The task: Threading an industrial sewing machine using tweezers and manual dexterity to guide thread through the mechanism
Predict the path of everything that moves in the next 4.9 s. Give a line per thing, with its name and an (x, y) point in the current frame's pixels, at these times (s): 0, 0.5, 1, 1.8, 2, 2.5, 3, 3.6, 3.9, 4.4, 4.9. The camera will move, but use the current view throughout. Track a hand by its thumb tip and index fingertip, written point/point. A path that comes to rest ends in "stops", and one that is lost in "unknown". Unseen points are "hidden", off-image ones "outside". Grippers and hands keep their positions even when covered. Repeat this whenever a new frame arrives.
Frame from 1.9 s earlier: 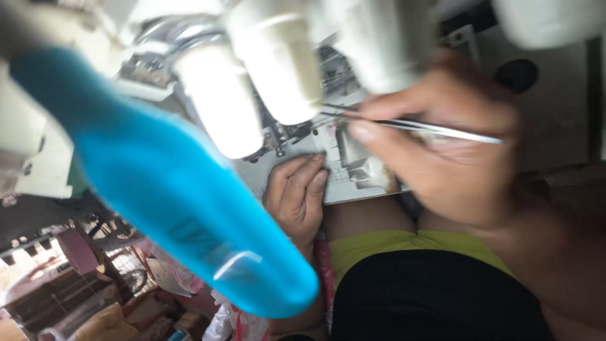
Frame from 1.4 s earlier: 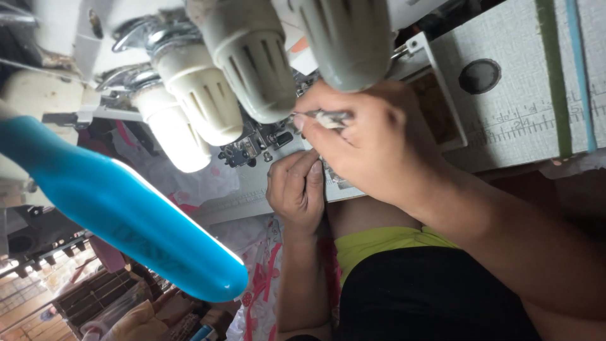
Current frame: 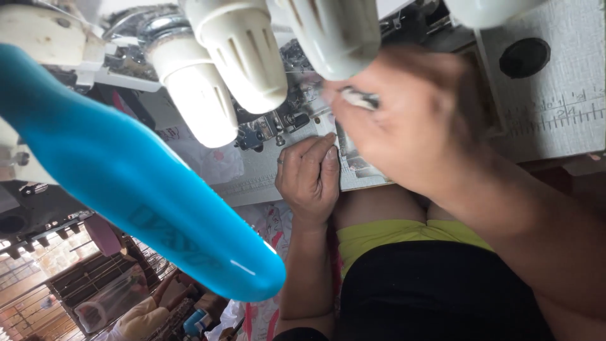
metal tweezers: (355, 96) (359, 111) (369, 116) (386, 125) (394, 127) (392, 115) (402, 94) (384, 102) (388, 103) (393, 99) (402, 119)
left hand: (329, 147)/(331, 136) (329, 152)/(328, 144) (314, 159)/(307, 155) (328, 155)/(326, 149) (329, 155)/(326, 149) (330, 156)/(318, 157) (330, 153)/(321, 154) (325, 154)/(321, 155) (327, 153)/(321, 157) (334, 151)/(323, 152) (331, 153)/(324, 148)
right hand: (329, 84)/(339, 86) (343, 95)/(363, 108) (367, 109)/(370, 120) (387, 107)/(397, 118) (380, 102)/(396, 114) (363, 120)/(387, 112) (378, 101)/(397, 89) (359, 113)/(373, 96) (358, 107)/(373, 93) (356, 109)/(380, 90) (349, 112)/(375, 106)

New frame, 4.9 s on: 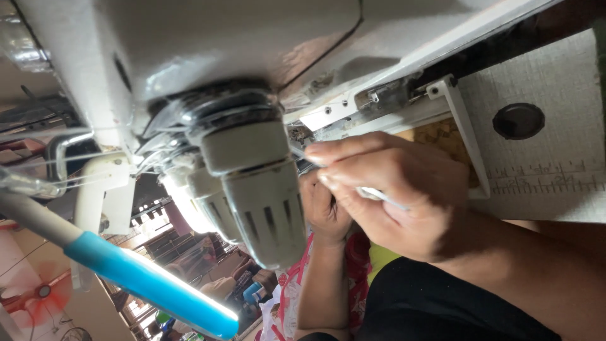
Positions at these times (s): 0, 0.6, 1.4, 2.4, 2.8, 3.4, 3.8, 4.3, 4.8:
metal tweezers: (358, 188) (347, 188) (326, 214) (338, 237) (335, 223) (340, 210) (300, 192) (298, 202) (289, 196)
right hand: (316, 179)/(332, 179) (312, 180)/(318, 169) (306, 156)/(299, 165) (308, 159)/(294, 167) (316, 162)/(291, 180) (346, 227)/(339, 214) (311, 207)/(313, 218) (303, 200)/(304, 206) (293, 205)/(295, 204)

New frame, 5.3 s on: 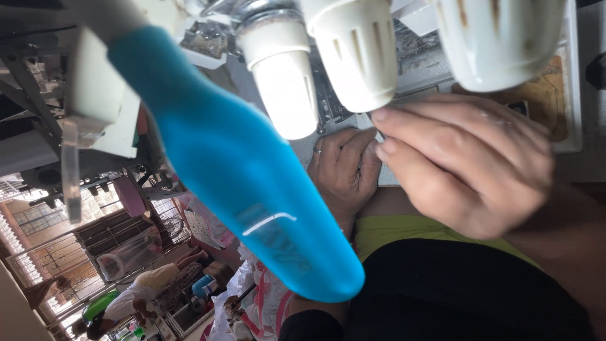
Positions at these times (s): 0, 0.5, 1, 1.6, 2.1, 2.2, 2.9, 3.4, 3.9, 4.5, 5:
metal tweezers: (379, 135) (415, 128) (507, 130) (524, 150) (524, 50) (525, 54) (535, 91) (423, 93) (392, 159) (375, 161) (405, 138)
left hand: (371, 141)/(375, 129) (381, 163)/(352, 144) (367, 146)/(375, 141) (375, 148)/(378, 141) (378, 152)/(380, 142) (374, 163)/(378, 157) (335, 169)/(342, 185) (366, 163)/(372, 161) (366, 165)/(372, 163) stops
right hand: (392, 138)/(382, 142) (381, 108)/(425, 148) (455, 101)/(474, 91) (481, 93)/(540, 164) (523, 58)/(546, 70) (498, 44)/(515, 49) (522, 76)/(512, 70) (434, 104)/(469, 88) (400, 173)/(406, 183) (385, 179)/(387, 182) (412, 138)/(434, 166)

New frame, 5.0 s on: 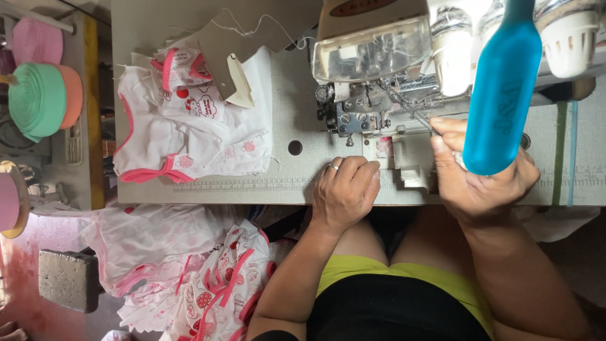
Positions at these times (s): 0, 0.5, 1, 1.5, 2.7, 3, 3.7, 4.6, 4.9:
metal tweezers: (432, 130) (426, 132) (429, 125) (437, 137) (419, 134) (424, 133) (425, 126) (407, 126) (392, 112)
right hand: (433, 133)/(453, 145) (421, 132)/(429, 138) (425, 124)/(430, 133) (437, 145)/(460, 160) (417, 137)/(421, 140) (418, 131)/(424, 140) (428, 130)/(429, 121) (441, 144)/(450, 158) (422, 128)/(446, 143)

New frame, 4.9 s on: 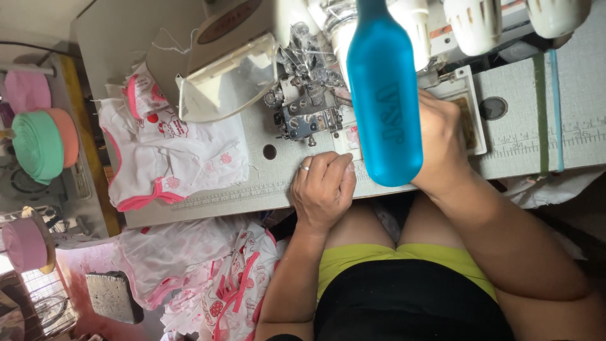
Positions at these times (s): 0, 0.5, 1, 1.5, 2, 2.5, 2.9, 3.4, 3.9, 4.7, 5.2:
metal tweezers: (347, 102) (361, 114) (373, 113) (445, 175) (361, 125) (387, 114) (386, 155) (377, 117) (383, 114) (383, 114) (454, 183)
right hand: (382, 113)/(409, 126) (399, 126)/(426, 161) (413, 128)/(440, 166) (414, 155)/(425, 157) (370, 132)/(363, 128) (425, 123)/(445, 163) (394, 151)/(439, 184) (387, 123)/(387, 123) (445, 108)/(401, 115) (405, 118)/(416, 143) (426, 142)/(443, 176)

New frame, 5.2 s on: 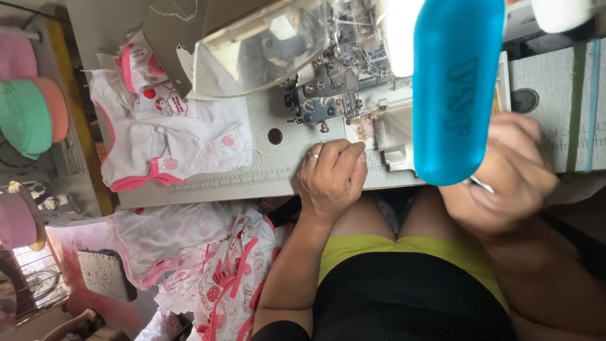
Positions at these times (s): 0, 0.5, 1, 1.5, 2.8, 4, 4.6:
metal tweezers: (476, 181) (392, 103) (397, 106) (399, 105) (407, 123) (393, 125) (451, 197)
left hand: (357, 149)/(362, 145) (358, 150)/(362, 146) (357, 149)/(361, 146) (358, 149)/(362, 145) (358, 149)/(362, 144) (369, 152)/(363, 129) (349, 168)/(336, 149)
right hand: (449, 135)/(464, 173) (405, 120)/(430, 119) (416, 116)/(417, 116) (430, 110)/(446, 152) (432, 125)/(449, 160) (435, 159)/(458, 193) (429, 189)/(434, 187)

